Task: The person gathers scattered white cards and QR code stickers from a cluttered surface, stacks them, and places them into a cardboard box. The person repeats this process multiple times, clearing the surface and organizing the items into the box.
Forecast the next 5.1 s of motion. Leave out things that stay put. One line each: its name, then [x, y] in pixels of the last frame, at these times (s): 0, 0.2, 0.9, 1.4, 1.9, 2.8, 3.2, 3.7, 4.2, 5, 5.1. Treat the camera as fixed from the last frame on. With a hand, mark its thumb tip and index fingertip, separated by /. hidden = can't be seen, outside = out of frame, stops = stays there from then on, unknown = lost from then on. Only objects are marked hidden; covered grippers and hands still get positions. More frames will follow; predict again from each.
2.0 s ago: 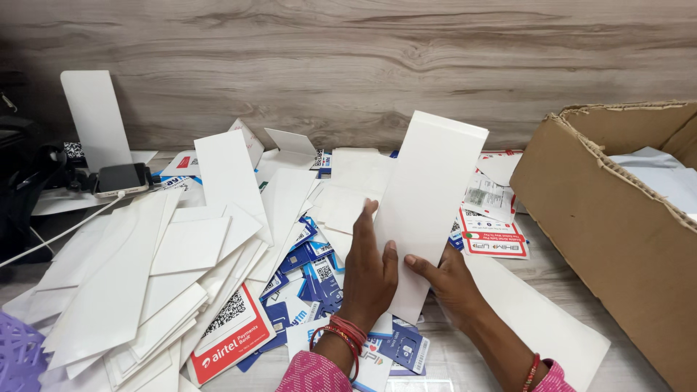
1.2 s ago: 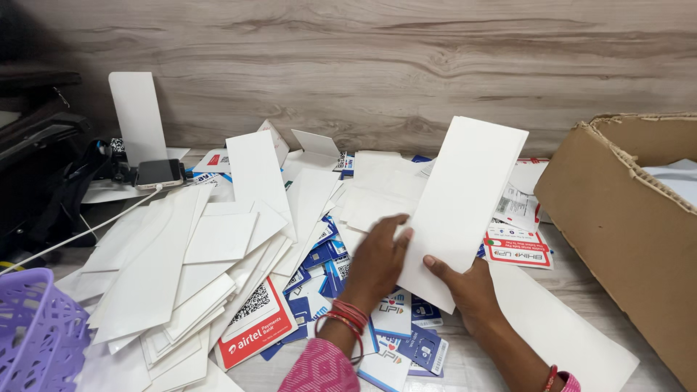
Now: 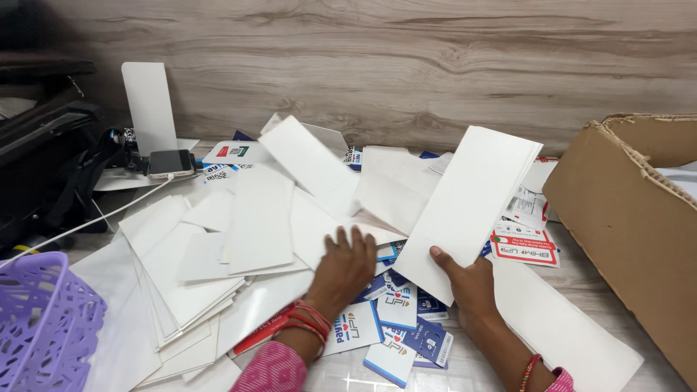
stack of long white cards: [470, 212] [507, 204] [438, 211] [469, 206] [459, 222] [465, 226] [462, 227] [461, 227] [462, 228] [461, 225] [467, 224]
loose pile of white cards: [180, 267] [180, 267] [180, 256] [271, 241] [355, 238] [352, 239] [351, 238] [348, 241] stops
left hand: [361, 254]/[363, 233] [410, 261]/[412, 242] [223, 226]/[186, 213] [312, 240]/[279, 211] [384, 238]/[357, 209] [397, 267]/[370, 226] [386, 263]/[369, 217] [401, 263]/[389, 217] [381, 246]/[349, 218] [360, 229]/[339, 213] [356, 227]/[343, 217]
right hand: [433, 251]/[442, 249] [458, 244]/[469, 241] [413, 261]/[421, 261] [433, 254]/[441, 251] [441, 252]/[443, 257] [456, 246]/[460, 245] [455, 246]/[458, 247] [455, 247]/[456, 248] [455, 247]/[458, 247] [457, 245]/[461, 245] [462, 243]/[465, 242]

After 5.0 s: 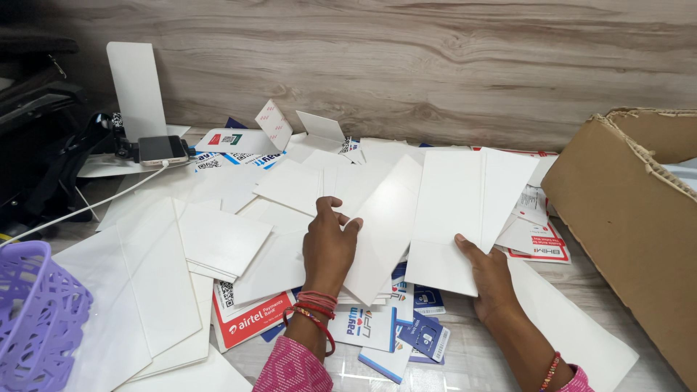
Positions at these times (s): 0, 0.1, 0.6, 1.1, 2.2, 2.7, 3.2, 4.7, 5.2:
stack of long white cards: [463, 218] [469, 216] [440, 220] [480, 183] [491, 203] [465, 200] [433, 237] outside outside
left hand: [359, 220]/[337, 204] [356, 218]/[342, 207] [404, 231]/[389, 207] [426, 244]/[412, 213] [448, 250]/[444, 241] [434, 241]/[434, 250] [416, 236]/[426, 237] outside outside
right hand: [459, 238]/[462, 238] [464, 236]/[467, 235] [445, 244]/[442, 245] [452, 247]/[461, 230] [496, 236]/[489, 222] [458, 240]/[513, 201] [457, 302]/[432, 249] outside outside

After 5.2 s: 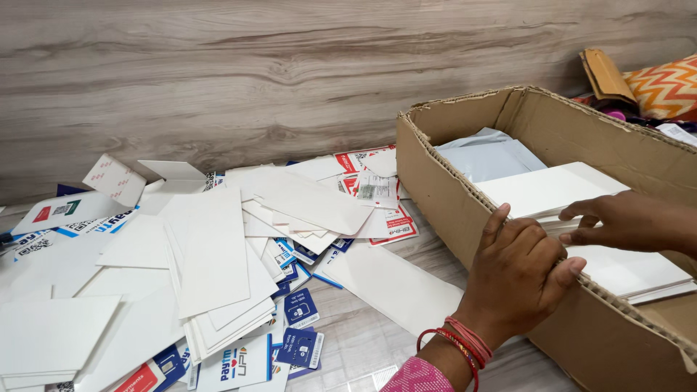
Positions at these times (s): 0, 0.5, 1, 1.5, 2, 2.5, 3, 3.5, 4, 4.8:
loose pile of white cards: [215, 272] [215, 272] [215, 272] [205, 268] [232, 243] [226, 251] [219, 251] [224, 254] hidden hidden
bundle of long white cards: hidden hidden hidden hidden hidden hidden hidden [213, 249] [224, 247] [227, 256]
long white card: hidden hidden hidden [42, 350] [112, 303] [118, 308] [118, 308] [118, 308] [77, 307] [105, 296]
left hand: [581, 263]/[555, 265] [551, 301]/[534, 261] [190, 324]/[170, 302] [174, 310]/[139, 289] [228, 282]/[193, 268] [238, 284]/[224, 273] [245, 289]/[242, 270] [214, 269]/[193, 249] [175, 293]/[139, 275] [166, 299]/[115, 271]
right hand: [574, 241]/[571, 218] [538, 218]/[520, 186] [268, 337]/[261, 296] [218, 330]/[216, 288] [266, 282]/[280, 244] [255, 300]/[263, 254] [259, 280]/[267, 260] [288, 249]/[287, 246] [289, 254]/[294, 238] [277, 263]/[282, 251]

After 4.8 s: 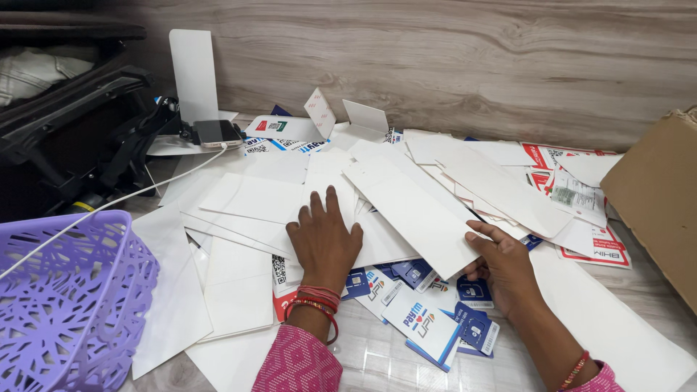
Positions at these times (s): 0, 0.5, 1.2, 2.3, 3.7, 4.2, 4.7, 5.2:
bundle of long white cards: [414, 210] [412, 214] [423, 207] [434, 202] [424, 207] [418, 205] [382, 204] [402, 187]
long white card: [325, 207] [355, 214] [334, 208] [316, 197] [342, 207] [363, 205] hidden hidden
left hand: [356, 228]/[327, 189] [382, 233]/[342, 197] [372, 230]/[340, 195] [329, 216]/[334, 211] [360, 235]/[336, 179] [391, 228]/[349, 190] [395, 217]/[370, 206] [410, 222]/[380, 189]
right hand: [468, 235]/[467, 225] [461, 239]/[464, 222] [481, 229]/[473, 215] [489, 227]/[478, 217] [467, 237]/[468, 216] [455, 240]/[459, 219] [442, 247]/[444, 222] [456, 241]/[459, 216]

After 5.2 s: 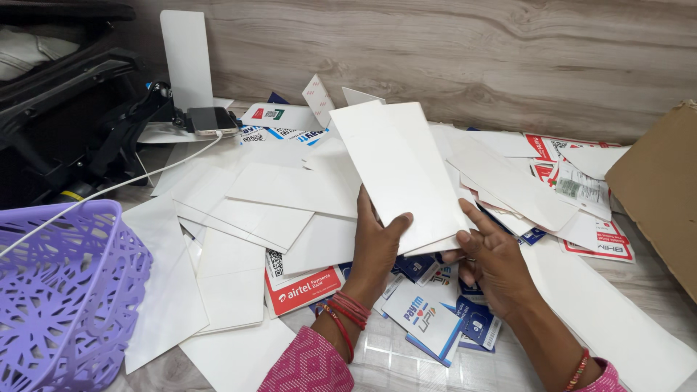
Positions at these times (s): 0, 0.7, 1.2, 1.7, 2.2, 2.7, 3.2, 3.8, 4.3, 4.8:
bundle of long white cards: [400, 177] [374, 205] [383, 203] [386, 207] [390, 204] [463, 224] [543, 224] [542, 235] [539, 228] [548, 227]
glossy white card: hidden hidden hidden [447, 184] [468, 183] [558, 213] [575, 182] [622, 151] [531, 208] [544, 215]
left hand: [408, 214]/[377, 180] [372, 202]/[377, 207] [383, 201]/[385, 201] [377, 201]/[384, 202] [388, 200]/[390, 202] [467, 226]/[460, 228] [555, 222]/[541, 221] [539, 213]/[533, 218] [562, 237]/[540, 226] [558, 234]/[549, 230]
right hand: [455, 233]/[458, 208] [433, 257]/[444, 224] [425, 265]/[441, 219] [486, 217]/[480, 208] [541, 204]/[517, 208] [628, 216]/[619, 211] [606, 225]/[622, 211] [661, 226]/[653, 209] [607, 241]/[597, 244] [582, 249]/[559, 252]

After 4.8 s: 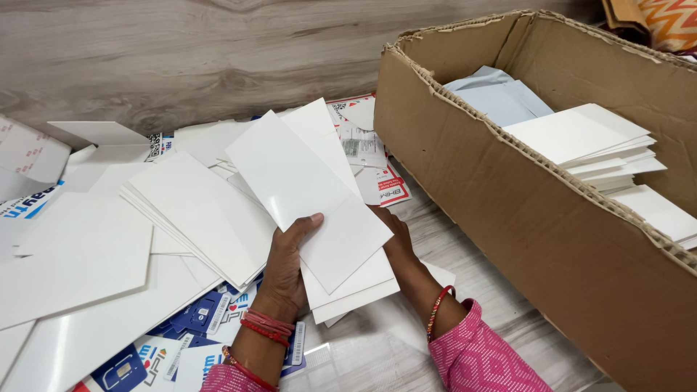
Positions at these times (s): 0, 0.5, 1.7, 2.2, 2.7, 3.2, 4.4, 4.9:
bundle of long white cards: [316, 209] [315, 209] [254, 249] [243, 239] [250, 250] [248, 251] [247, 178] [302, 157]
glossy white card: [308, 199] [308, 200] [243, 239] [227, 233] hidden hidden hidden hidden
long white card: hidden hidden [332, 220] [300, 170] [257, 251] [255, 252] hidden hidden
left hand: [318, 217]/[325, 207] [310, 218]/[317, 206] [252, 258]/[262, 250] [244, 249]/[267, 250] [245, 263]/[257, 251] [225, 250]/[248, 245] [264, 265]/[251, 252] [252, 271]/[238, 243]
right hand: [362, 211]/[354, 216] [350, 215]/[346, 213] [321, 259]/[337, 195] [302, 234]/[324, 185] [322, 216]/[321, 202] [357, 218]/[363, 200] [295, 244]/[296, 216] [290, 253]/[289, 242]

